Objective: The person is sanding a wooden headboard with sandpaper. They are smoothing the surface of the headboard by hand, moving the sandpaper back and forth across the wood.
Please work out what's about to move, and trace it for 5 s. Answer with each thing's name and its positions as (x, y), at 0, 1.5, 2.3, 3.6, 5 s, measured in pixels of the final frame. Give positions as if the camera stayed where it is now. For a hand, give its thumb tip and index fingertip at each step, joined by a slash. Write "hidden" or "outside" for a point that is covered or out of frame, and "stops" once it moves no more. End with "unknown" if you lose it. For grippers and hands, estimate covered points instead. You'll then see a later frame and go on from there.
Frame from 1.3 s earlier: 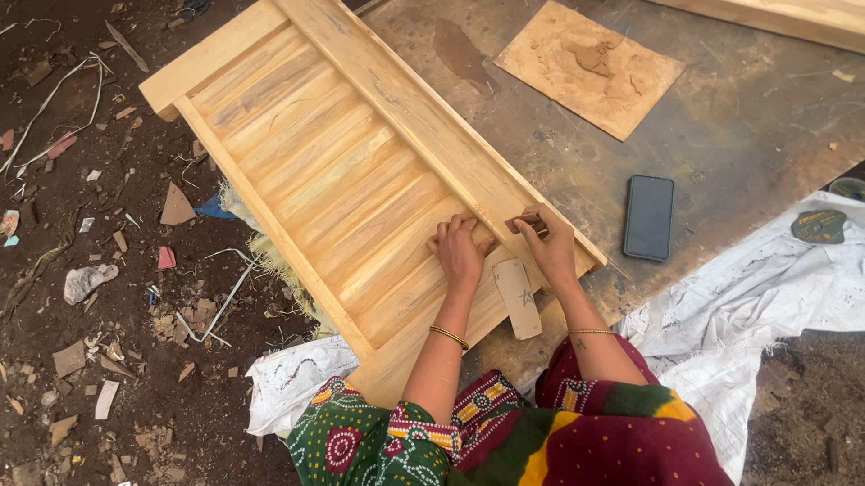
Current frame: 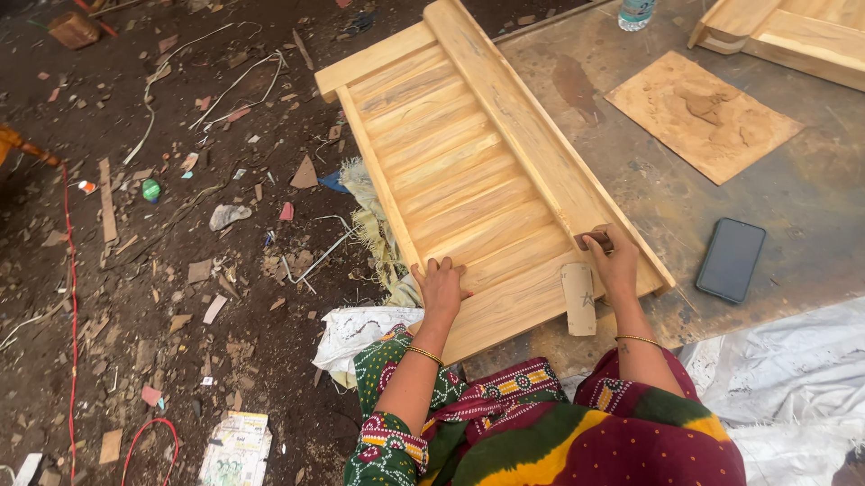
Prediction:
small reddish-brown sandpaper piece: (591, 240) (554, 246) (526, 246) hidden hidden
left hand: (471, 296)/(465, 269) (445, 269)/(444, 266) (486, 296)/(461, 248) (483, 234)/(474, 211) (391, 223)/(393, 218)
right hand: (588, 239)/(594, 234) (556, 244)/(568, 223) (523, 257)/(524, 238) (532, 253)/(526, 228) (453, 264)/(452, 236)

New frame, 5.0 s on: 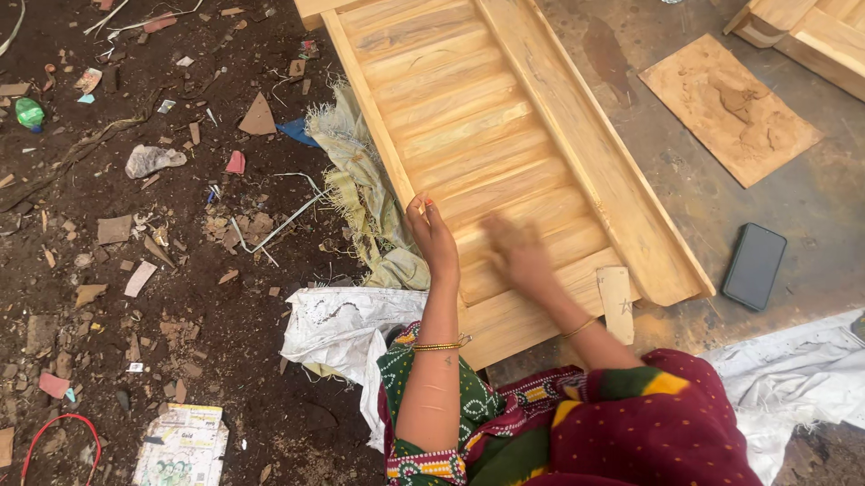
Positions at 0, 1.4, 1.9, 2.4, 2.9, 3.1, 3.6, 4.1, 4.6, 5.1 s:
left hand: (427, 204)/(425, 196) (433, 192)/(436, 184) (430, 195)/(433, 189) (438, 193)/(440, 189) (441, 194)/(440, 188) (442, 195)/(441, 189) (416, 197)/(418, 189) (401, 196)/(406, 190) (432, 192)/(433, 186) (434, 189)/(434, 184)
right hand: (490, 256)/(490, 223) (456, 276)/(455, 242) (446, 289)/(450, 248) (471, 277)/(472, 238) (485, 247)/(488, 220) (531, 218)/(547, 193) (523, 217)/(544, 190) (508, 229)/(522, 206) (506, 237)/(522, 207) (498, 233)/(513, 203)

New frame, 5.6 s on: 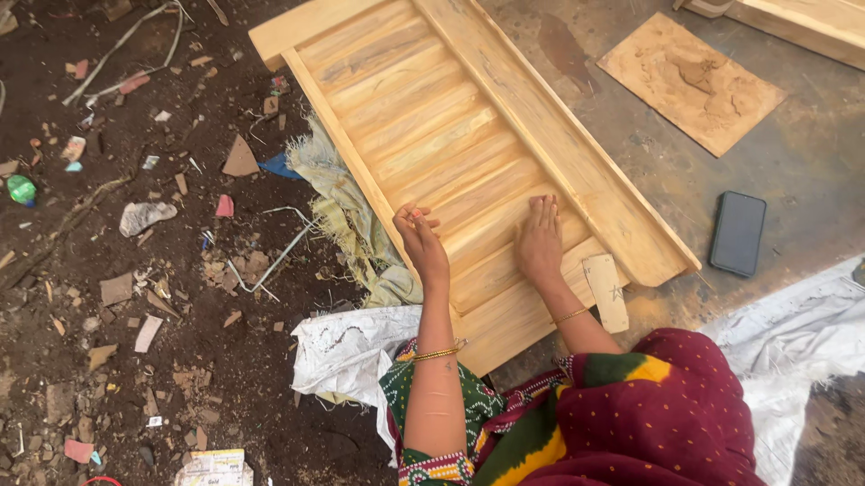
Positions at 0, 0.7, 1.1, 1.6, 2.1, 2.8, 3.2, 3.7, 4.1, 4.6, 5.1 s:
small reddish-brown sandpaper piece: hidden (507, 224) (523, 212) (481, 239) (513, 226) (543, 217) (537, 215) (538, 216) (538, 218) (546, 214) (540, 210)
right hand: (521, 222)/(544, 196) (507, 239)/(497, 215) (520, 213)/(517, 198) (482, 255)/(468, 227) (510, 241)/(515, 206) (548, 214)/(556, 195) (535, 219)/(538, 212) (466, 277)/(454, 267) (540, 224)/(533, 222) (550, 221)/(540, 219) (545, 213)/(534, 206)

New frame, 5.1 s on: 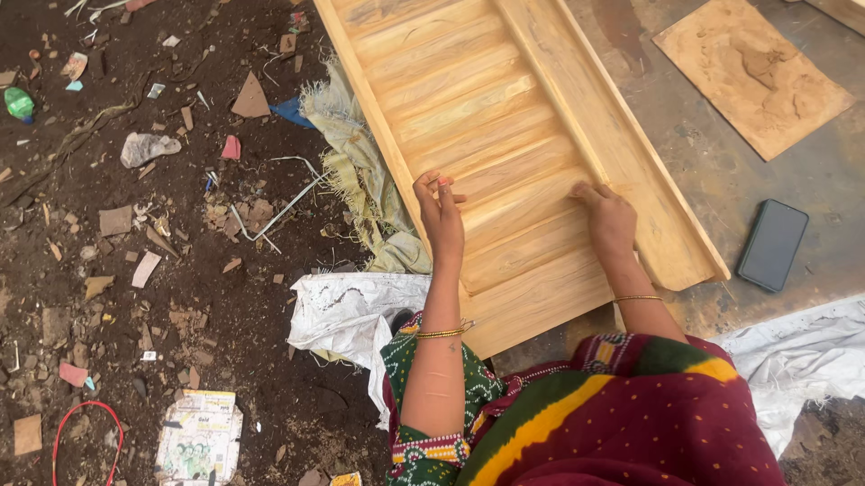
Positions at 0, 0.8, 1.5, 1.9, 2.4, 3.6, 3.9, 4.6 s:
small reddish-brown sandpaper piece: (578, 196) hidden hidden (491, 278) (593, 272) (593, 244) (594, 246) (504, 171)
left hand: (442, 180)/(439, 174) (441, 180)/(439, 176) (428, 186)/(428, 179) (453, 205)/(451, 198) (491, 216)/(463, 191) (458, 201)/(440, 178) (466, 194)/(455, 177) (414, 186)/(425, 178)
right hand: (583, 200)/(572, 191) (463, 281)/(463, 273) (576, 217)/(573, 208) (506, 275)/(489, 268) (616, 270)/(594, 250) (605, 243)/(607, 238) (611, 235)/(602, 234) (505, 178)/(496, 163)

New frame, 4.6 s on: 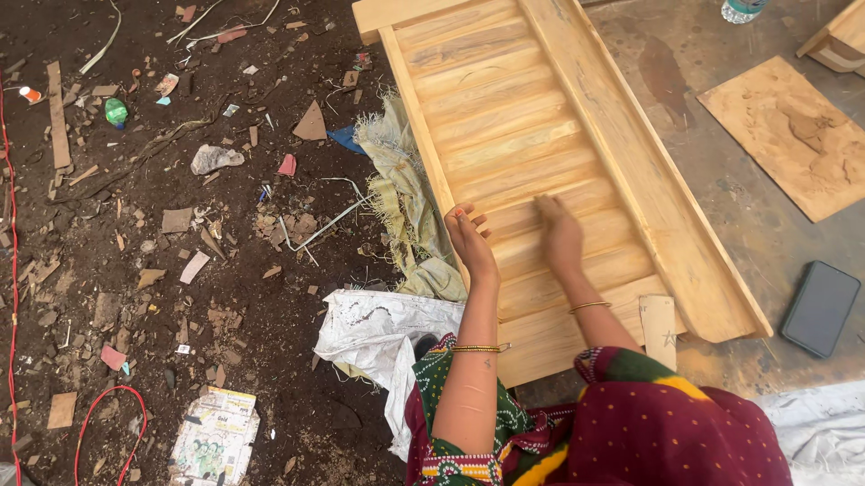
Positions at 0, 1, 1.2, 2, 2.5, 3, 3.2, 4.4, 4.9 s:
left hand: (457, 212)/(468, 206) (469, 206)/(476, 201) (465, 209)/(476, 204) (480, 206)/(487, 202) (489, 204)/(485, 196) (491, 206)/(487, 198) (478, 207)/(477, 200) (463, 214)/(473, 211) (461, 215)/(470, 212)
right hand: (543, 213)/(536, 198) (520, 227)/(531, 200) (499, 248)/(495, 228) (518, 221)/(510, 208) (492, 229)/(489, 223) (488, 231)/(486, 219) (583, 204)/(569, 187) (530, 216)/(521, 200) (527, 233)/(517, 215)

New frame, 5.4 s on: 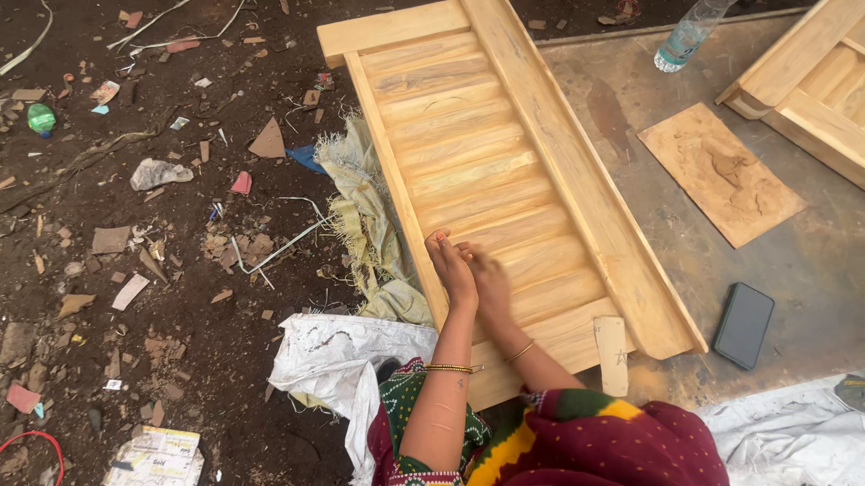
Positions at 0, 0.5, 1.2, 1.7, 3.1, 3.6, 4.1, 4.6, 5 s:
small reddish-brown sandpaper piece: hidden hidden hidden hidden (562, 235) (629, 293) (627, 288) (637, 288) (634, 286)
left hand: (437, 235)/(448, 230) (424, 238)/(433, 233) (426, 236)/(435, 228) (424, 239)/(434, 235) (434, 240)/(437, 233) (537, 290)/(523, 259) (576, 298)/(561, 260) (585, 312)/(596, 288) (559, 327)/(569, 296)
right hand: (473, 271)/(468, 250) (481, 275)/(469, 251) (475, 277)/(465, 261) (450, 289)/(445, 263) (576, 239)/(567, 230) (635, 297)/(637, 285) (632, 293)/(636, 283) (645, 293)/(646, 283) (640, 292)/(642, 282)

